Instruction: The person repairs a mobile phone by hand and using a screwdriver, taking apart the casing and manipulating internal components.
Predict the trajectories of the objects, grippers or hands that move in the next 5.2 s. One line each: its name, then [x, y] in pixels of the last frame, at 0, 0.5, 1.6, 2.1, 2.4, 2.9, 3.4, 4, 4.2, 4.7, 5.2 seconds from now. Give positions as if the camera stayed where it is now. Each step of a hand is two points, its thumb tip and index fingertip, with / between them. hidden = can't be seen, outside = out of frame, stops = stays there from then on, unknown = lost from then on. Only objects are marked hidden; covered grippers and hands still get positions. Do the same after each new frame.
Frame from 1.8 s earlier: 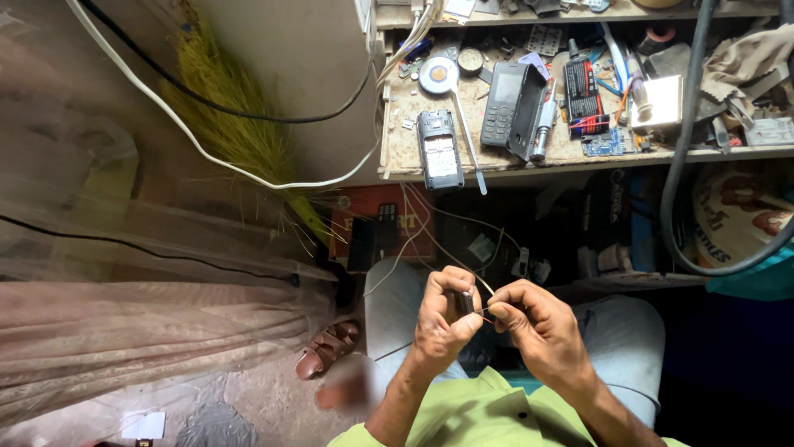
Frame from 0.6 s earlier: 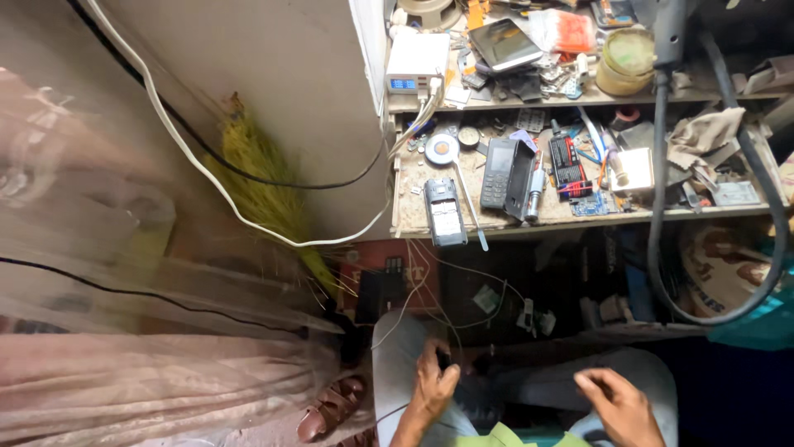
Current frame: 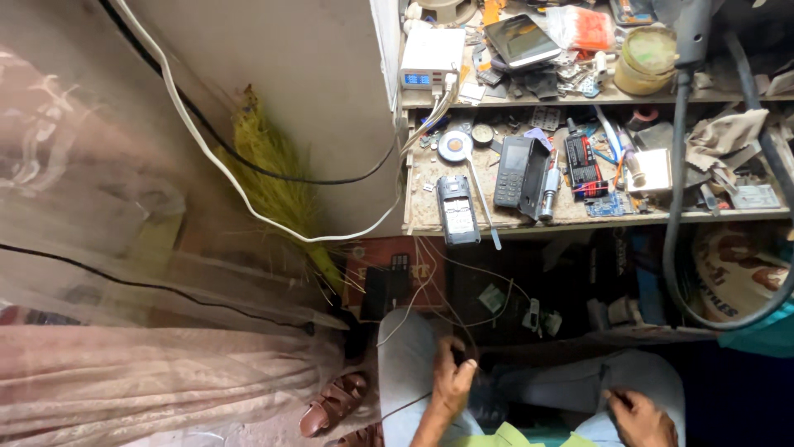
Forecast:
black phone battery: [458, 355] [443, 356] [498, 379] [498, 377] [500, 379] [497, 378] [494, 370] [495, 365] [494, 363] [492, 367] [492, 374]
thin cream cable with bare leads: [457, 315] [428, 291] [478, 326] [479, 324] [482, 323] [478, 325] [481, 324] [486, 322] stops
left hand: [468, 362]/[457, 347] [456, 359]/[445, 344] [505, 386]/[492, 362] [506, 386]/[493, 361] [508, 390]/[497, 368] [507, 388]/[497, 367] [498, 385]/[501, 358] [495, 378]/[500, 350] [498, 377]/[499, 349] [503, 380]/[498, 355] [503, 389]/[495, 368]
right hand: [602, 390]/[609, 387] [604, 389]/[610, 392] [520, 390]/[511, 391] [519, 385]/[514, 391] [521, 387]/[516, 393] [521, 384]/[515, 389] [524, 381]/[521, 386] [519, 377]/[517, 377] [518, 377]/[518, 377] [516, 385]/[517, 383] [517, 396]/[515, 392]

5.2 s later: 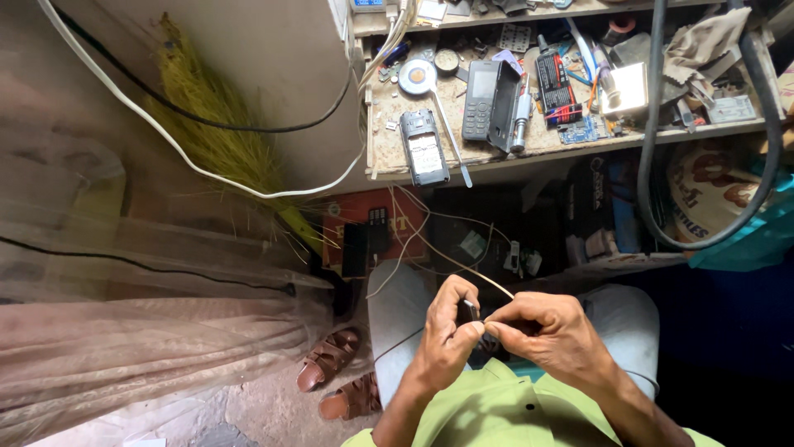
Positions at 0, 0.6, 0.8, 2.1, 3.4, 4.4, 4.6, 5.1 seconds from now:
black phone battery: [468, 313] [476, 320] [477, 323] [481, 326] [486, 325] stops
left hand: [478, 326]/[470, 306] [483, 327]/[474, 307] [483, 332]/[475, 313] [492, 339]/[477, 321] stops

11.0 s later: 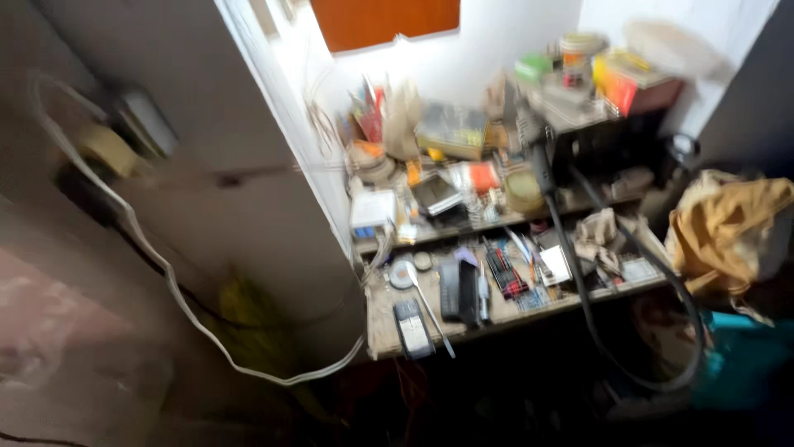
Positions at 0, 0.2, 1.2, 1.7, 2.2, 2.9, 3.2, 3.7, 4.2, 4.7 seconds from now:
thin cream cable with bare leads: hidden [473, 425] outside outside [477, 446] outside outside stops

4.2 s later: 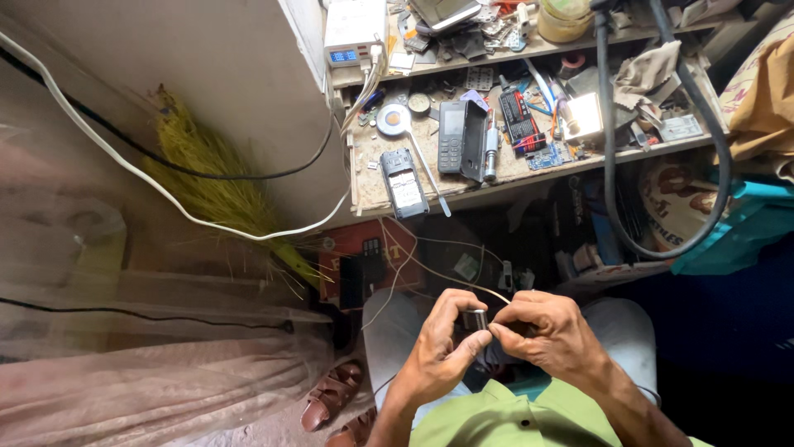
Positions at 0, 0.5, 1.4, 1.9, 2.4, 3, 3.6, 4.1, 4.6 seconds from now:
black phone battery: [474, 320] [472, 320] [460, 308] [466, 308] [474, 313] [473, 328] [547, 286] [517, 250] [561, 144]
thin cream cable with bare leads: [459, 282] [457, 282] [465, 282] [468, 283] [468, 284] [470, 291] [498, 302] [451, 285] [451, 285]
left hand: [486, 336]/[480, 311] [484, 338]/[477, 310] [455, 303]/[484, 287] [476, 311]/[484, 301] [482, 317]/[491, 305] [471, 312]/[490, 311] [515, 279]/[506, 248] [595, 342]/[601, 320] [550, 354]/[557, 342]
right hand: [495, 331]/[500, 326] [498, 330]/[501, 328] [541, 297]/[533, 295] [532, 303]/[525, 297] [529, 304]/[520, 298] [528, 311]/[519, 306] [547, 295]/[543, 290] [522, 248]/[527, 243] [570, 146]/[581, 131]

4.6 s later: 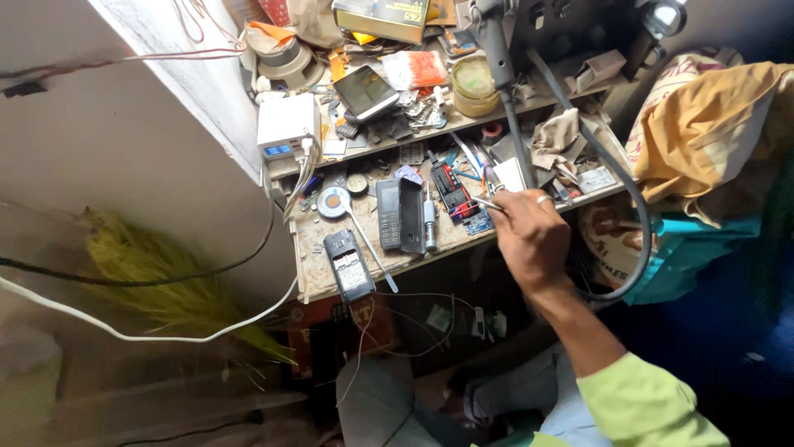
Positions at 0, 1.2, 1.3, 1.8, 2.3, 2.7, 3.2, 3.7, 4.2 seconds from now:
light grey phone battery: [595, 180] [547, 261] [482, 352] hidden hidden hidden [465, 369] [445, 388] [426, 374]
left hand: [508, 422]/[514, 407] [454, 381]/[465, 367] [445, 373]/[464, 361] [427, 377]/[421, 368] [443, 361]/[434, 350] [442, 348]/[435, 343] [481, 365]/[479, 362] [460, 376]/[464, 368] [432, 377]/[429, 359]
right hand: [490, 210]/[496, 196] [555, 274]/[556, 248] [487, 372]/[489, 334] [523, 378]/[525, 369] [597, 420]/[599, 419] [593, 421]/[594, 421] [505, 357]/[497, 340] [499, 340]/[490, 340] [474, 359]/[469, 357]

